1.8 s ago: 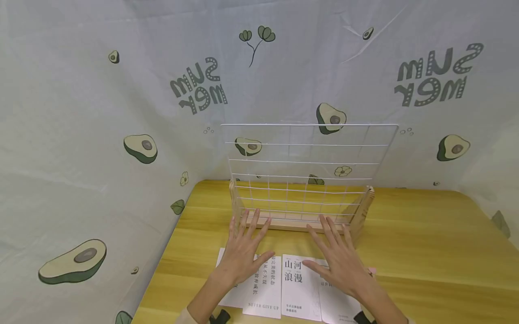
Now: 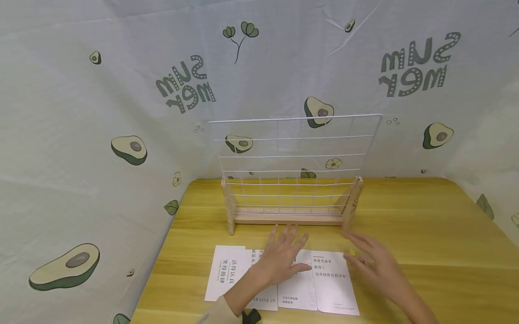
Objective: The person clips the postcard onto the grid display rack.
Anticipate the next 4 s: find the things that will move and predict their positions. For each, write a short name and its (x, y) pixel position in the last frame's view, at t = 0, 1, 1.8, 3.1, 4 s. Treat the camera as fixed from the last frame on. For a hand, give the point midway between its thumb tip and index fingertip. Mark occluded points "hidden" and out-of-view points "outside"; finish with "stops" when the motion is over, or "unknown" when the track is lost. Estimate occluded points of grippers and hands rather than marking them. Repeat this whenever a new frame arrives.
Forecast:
white postcard with three lines of small text: (334, 283) (334, 283) (334, 287) (333, 284) (316, 276)
left hand: (320, 251) (328, 270) (329, 268) (328, 259) (310, 247)
right hand: (355, 247) (371, 266) (379, 264) (380, 262) (364, 259)

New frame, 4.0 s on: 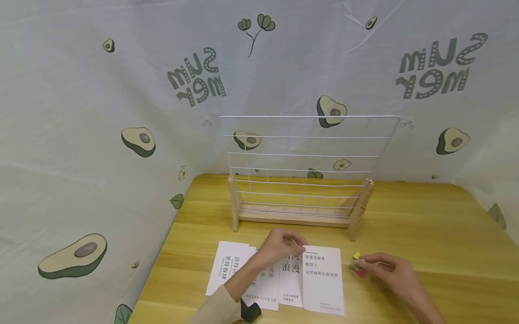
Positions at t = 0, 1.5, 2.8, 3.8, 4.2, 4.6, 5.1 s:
white postcard with three lines of small text: (323, 279) (261, 198) (258, 150) (269, 146) stops
wooden clip with light pink heart: (356, 263) (312, 221) (301, 164) (301, 135) (296, 134) stops
left hand: (316, 249) (254, 175) (247, 125) (257, 122) stops
right hand: (372, 263) (322, 221) (313, 167) (315, 136) (310, 133) stops

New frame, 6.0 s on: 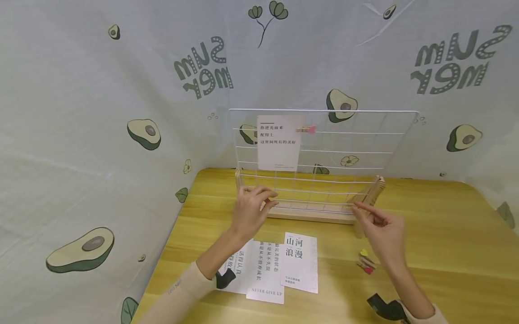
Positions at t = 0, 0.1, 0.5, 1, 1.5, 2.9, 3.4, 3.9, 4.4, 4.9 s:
white postcard with four large characters: (300, 262) (300, 262) (300, 262) (300, 262) (302, 263) (311, 259) (320, 246) (329, 231) (338, 202) (345, 175)
wooden clip with magenta heart: (366, 268) (366, 268) (366, 268) (363, 265) (363, 265) (360, 259) (362, 244) (369, 222) (374, 212) (379, 193)
left hand: (288, 200) (290, 207) (296, 226) (298, 240) (300, 245) (305, 231) (313, 219) (322, 203) (328, 177) (332, 148)
right hand: (365, 208) (368, 220) (375, 248) (376, 270) (375, 272) (369, 263) (370, 245) (379, 227) (384, 218) (390, 198)

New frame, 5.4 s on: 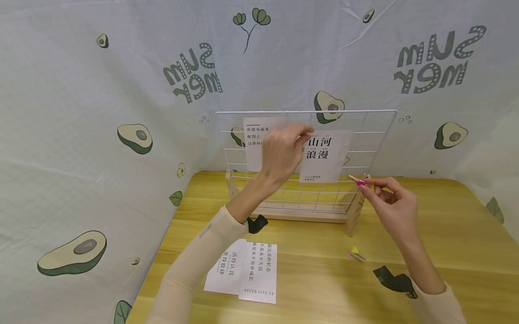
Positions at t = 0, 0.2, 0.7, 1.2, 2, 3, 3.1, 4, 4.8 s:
white postcard with four large characters: (325, 157) (327, 152) (331, 146) (332, 143) (336, 142) stops
wooden clip with magenta heart: (358, 181) (361, 178) (363, 162) (373, 141) (367, 132) stops
left hand: (320, 132) (324, 128) (329, 119) (332, 117) (334, 117) (335, 114) (333, 115) (291, 214) (263, 251)
right hand: (375, 188) (379, 183) (383, 168) (392, 147) (385, 136) (387, 135) (389, 136) (372, 231) (362, 254)

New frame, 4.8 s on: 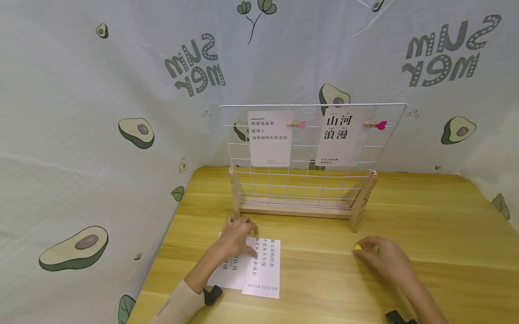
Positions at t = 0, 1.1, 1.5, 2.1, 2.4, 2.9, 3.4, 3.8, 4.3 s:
white NEVER GIVE UP postcard: (262, 267) (264, 271) (265, 261) (275, 232) (275, 218) (272, 197) (269, 190) stops
wooden clip with yellow heart: (358, 248) (357, 244) (358, 240) (357, 237) (354, 236) (354, 236) (353, 236) (349, 233) (330, 215)
left hand: (267, 247) (268, 256) (268, 241) (263, 219) (258, 213) (254, 203) stops
right hand: (366, 251) (366, 245) (370, 241) (370, 238) (369, 239) (368, 239) (368, 239) (364, 236) (344, 219)

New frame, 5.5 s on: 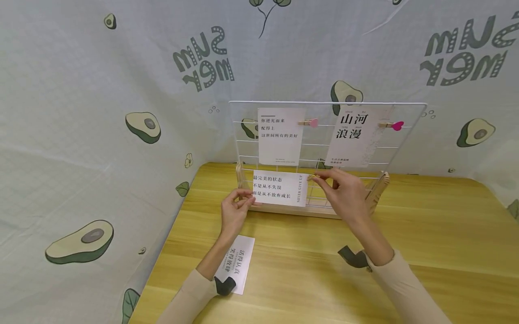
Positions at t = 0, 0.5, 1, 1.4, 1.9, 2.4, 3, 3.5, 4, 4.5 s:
wooden clip with yellow heart: (311, 176) (306, 175) (302, 174) stops
left hand: (263, 197) (263, 196) (263, 196) (264, 196) (264, 196) (264, 194) (264, 195) (264, 193) (264, 195) (254, 230)
right hand: (324, 177) (320, 176) (312, 175) (311, 173) (309, 173) (309, 171) (309, 171) (309, 170) (310, 172) (320, 186)

